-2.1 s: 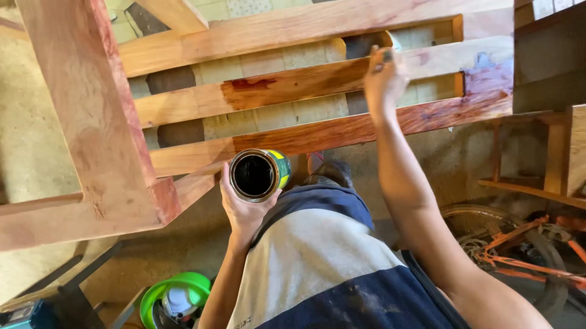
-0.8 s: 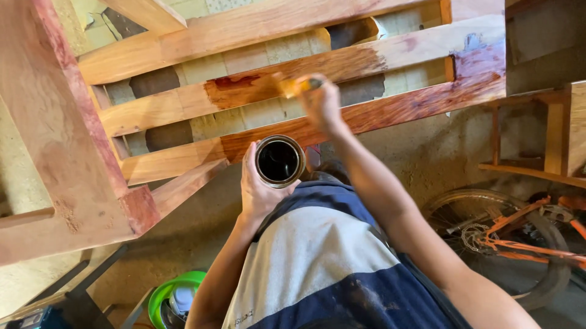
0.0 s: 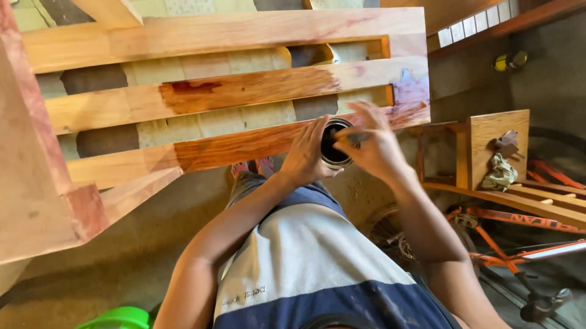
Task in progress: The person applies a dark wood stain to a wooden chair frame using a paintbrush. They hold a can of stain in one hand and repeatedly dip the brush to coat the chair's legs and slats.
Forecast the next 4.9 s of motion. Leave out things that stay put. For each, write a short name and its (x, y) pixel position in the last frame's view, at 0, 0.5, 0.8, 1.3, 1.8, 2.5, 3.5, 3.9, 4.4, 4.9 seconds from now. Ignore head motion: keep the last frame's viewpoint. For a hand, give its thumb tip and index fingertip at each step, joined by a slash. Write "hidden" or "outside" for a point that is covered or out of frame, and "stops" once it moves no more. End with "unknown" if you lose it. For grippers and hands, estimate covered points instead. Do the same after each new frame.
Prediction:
green and yellow can of wood stain: (337, 143) (346, 136) (347, 131) (297, 137) (291, 150) (289, 149) (291, 147) (301, 143) (303, 144) (304, 149)
paintbrush with yellow and black handle: (350, 140) (397, 139) (424, 131) (394, 89) (399, 91) (321, 106) (388, 97) (412, 97) (391, 84) (383, 71)
left hand: (338, 168)/(328, 117) (352, 163)/(332, 108) (350, 156)/(333, 106) (311, 154)/(268, 121) (310, 165)/(255, 143) (308, 165)/(252, 141) (311, 167)/(256, 138) (321, 165)/(265, 133) (316, 162)/(270, 135) (318, 165)/(272, 141)
right hand: (337, 141)/(341, 135) (392, 134)/(396, 135) (429, 125)/(428, 124) (395, 85)/(400, 84) (399, 92)/(405, 90) (316, 114)/(321, 111) (389, 95)/(396, 99) (411, 94)/(416, 97) (384, 97)/(385, 88) (385, 77)/(385, 69)

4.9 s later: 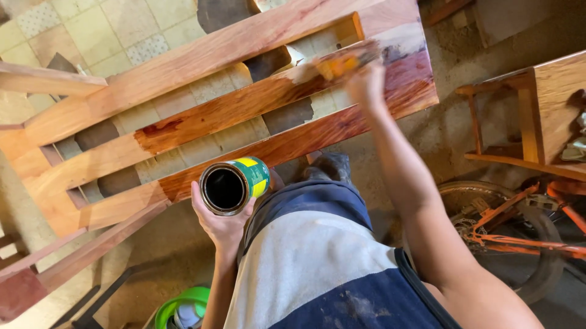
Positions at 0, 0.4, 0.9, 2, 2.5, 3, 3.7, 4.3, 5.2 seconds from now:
green and yellow can of wood stain: (233, 186) (233, 186) (234, 186) (244, 195) (267, 179) (279, 176) (261, 194) (251, 195) (270, 254)
paintbrush with yellow and black handle: (341, 65) (278, 95) (257, 97) (265, 92) (305, 91) (306, 102) (259, 181) (258, 120) (243, 122)
left hand: (254, 198)/(194, 187) (254, 197)/(196, 184) (254, 197)/(198, 183) (265, 204)/(209, 197) (292, 190)/(236, 173) (303, 192)/(253, 168) (293, 204)/(230, 191) (278, 194)/(225, 196) (288, 241)/(257, 272)
right hand: (347, 70)/(340, 63) (270, 99)/(270, 98) (257, 103)/(255, 104) (282, 82)/(280, 91) (301, 89)/(303, 87) (304, 105)/(307, 95) (257, 186)/(254, 178) (256, 125)/(254, 119) (247, 128)/(243, 128)

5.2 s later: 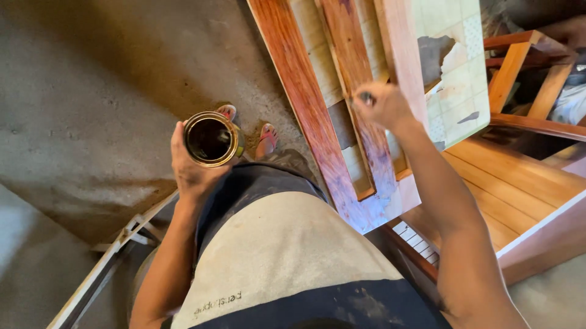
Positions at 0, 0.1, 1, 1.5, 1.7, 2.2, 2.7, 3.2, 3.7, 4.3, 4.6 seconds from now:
green and yellow can of wood stain: (211, 139) (218, 139) (301, 153) (373, 215) (371, 235) (373, 271) (406, 285) (436, 279) (368, 262) (355, 284) (359, 296)
paintbrush with yellow and black handle: (361, 98) (362, 66) (400, 158) (423, 229) (390, 251) (417, 310) outside (478, 260) (465, 224) (438, 192) (435, 192)
left hand: (234, 159)/(179, 124) (240, 161)/(188, 123) (310, 173)/(289, 130) (364, 237)/(379, 191) (358, 255)/(381, 212) (360, 286)/(379, 252) (389, 299)/(413, 268) (431, 294)/(441, 266) (377, 274)/(357, 254) (370, 284)/(334, 294) (371, 294)/(340, 311)
right hand: (353, 100)/(355, 97) (344, 68)/(350, 65) (386, 156)/(393, 157) (425, 230)/(427, 223) (376, 249)/(383, 244) (413, 307)/(418, 305) (447, 327)/(449, 328) (489, 266)/(488, 260) (473, 225)/(473, 222) (436, 194)/(437, 185) (432, 194)/(433, 187)

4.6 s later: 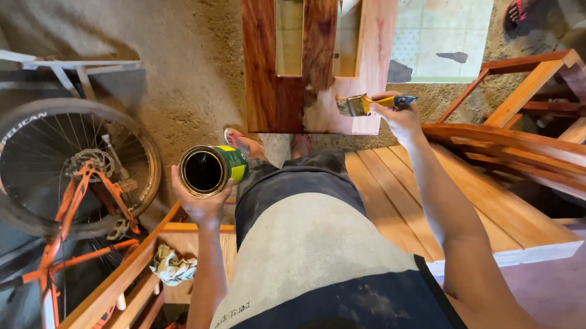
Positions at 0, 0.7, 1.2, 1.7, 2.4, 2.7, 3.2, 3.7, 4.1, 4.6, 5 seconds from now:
green and yellow can of wood stain: (211, 169) (217, 168) (219, 166) (221, 166) (214, 169) (213, 172) (218, 169) (227, 163) (228, 163) (221, 167) (223, 166)
paintbrush with yellow and black handle: (372, 104) (341, 125) (348, 122) (351, 114) (322, 110) (332, 86) (330, 103) (375, 112) (359, 62) (358, 61) (356, 110)
left hand: (230, 179)/(173, 166) (237, 180)/(177, 164) (241, 180)/(182, 161) (243, 179)/(186, 158) (236, 181)/(176, 163) (234, 183)/(177, 168) (241, 182)/(182, 164) (250, 178)/(192, 154) (246, 177)/(191, 157) (241, 178)/(184, 162) (245, 179)/(188, 159)
right hand: (366, 105)/(371, 97) (338, 133)/(337, 126) (339, 126)/(337, 124) (341, 115)/(345, 110) (314, 116)/(315, 111) (323, 84)/(325, 80) (325, 110)/(320, 102) (373, 109)/(378, 109) (352, 63)/(355, 65) (358, 72)/(358, 72) (355, 112)/(354, 109)

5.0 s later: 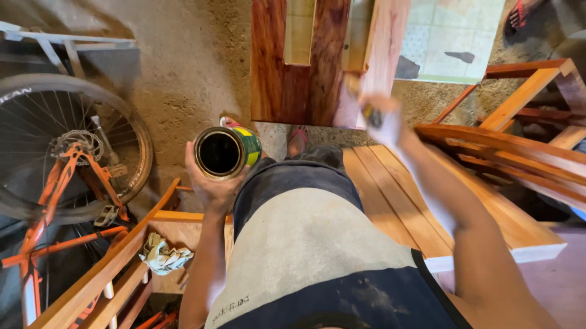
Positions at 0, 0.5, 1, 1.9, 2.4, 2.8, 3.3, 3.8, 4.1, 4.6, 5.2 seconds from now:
green and yellow can of wood stain: (226, 152) (234, 147) (244, 148) (257, 144) (259, 146) (255, 146) (251, 145) (252, 145) (260, 147) (333, 139) (372, 127)
paintbrush with yellow and black handle: (364, 102) (354, 124) (374, 117) (366, 148) (391, 120) (362, 122) (363, 133) (382, 138) (361, 135) (435, 129) (405, 127)
left hand: (248, 167)/(190, 143) (257, 163)/(197, 137) (266, 166)/(211, 137) (278, 165)/(225, 130) (278, 167)/(227, 131) (276, 166)/(223, 133) (274, 166)/(220, 131) (273, 165)/(220, 131) (279, 168)/(228, 132) (340, 164)/(322, 114) (359, 156)/(368, 95)
right hand: (363, 104)/(363, 101) (357, 140)/(351, 136) (375, 121)/(373, 118) (355, 150)/(359, 146) (381, 116)/(387, 115) (356, 120)/(359, 117) (357, 136)/(363, 131) (391, 135)/(379, 134) (376, 135)/(359, 130) (435, 129)/(438, 120) (389, 133)/(398, 119)

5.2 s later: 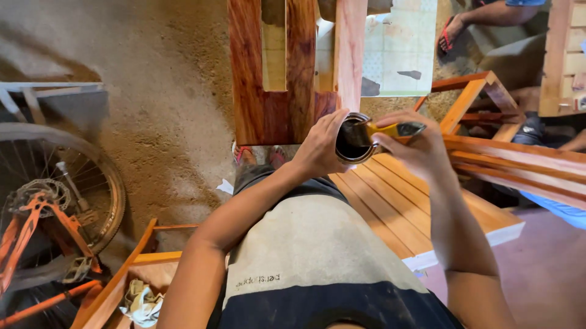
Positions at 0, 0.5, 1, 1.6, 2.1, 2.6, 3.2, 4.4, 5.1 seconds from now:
green and yellow can of wood stain: (354, 138) (349, 125) (347, 109) (275, 160) (280, 155) (278, 156) (271, 163) (285, 145) (290, 140)
paintbrush with yellow and black handle: (385, 133) (403, 127) (424, 99) (382, 74) (378, 49) (371, 39) (355, 37) (379, 148) (386, 147)
left hand: (345, 165)/(348, 111) (350, 152)/(339, 98) (356, 137)/(336, 84) (296, 170)/(240, 155) (301, 166)/(247, 153) (299, 166)/(245, 155) (295, 171)/(238, 163) (307, 159)/(255, 136) (310, 156)/(261, 130)
right hand: (372, 139)/(377, 127) (394, 125)/(401, 123) (432, 94)/(429, 89) (378, 75)/(380, 74) (371, 51)/(372, 48) (360, 38)/(359, 40) (355, 41)/(359, 38) (371, 148)/(370, 148) (385, 149)/(381, 147)

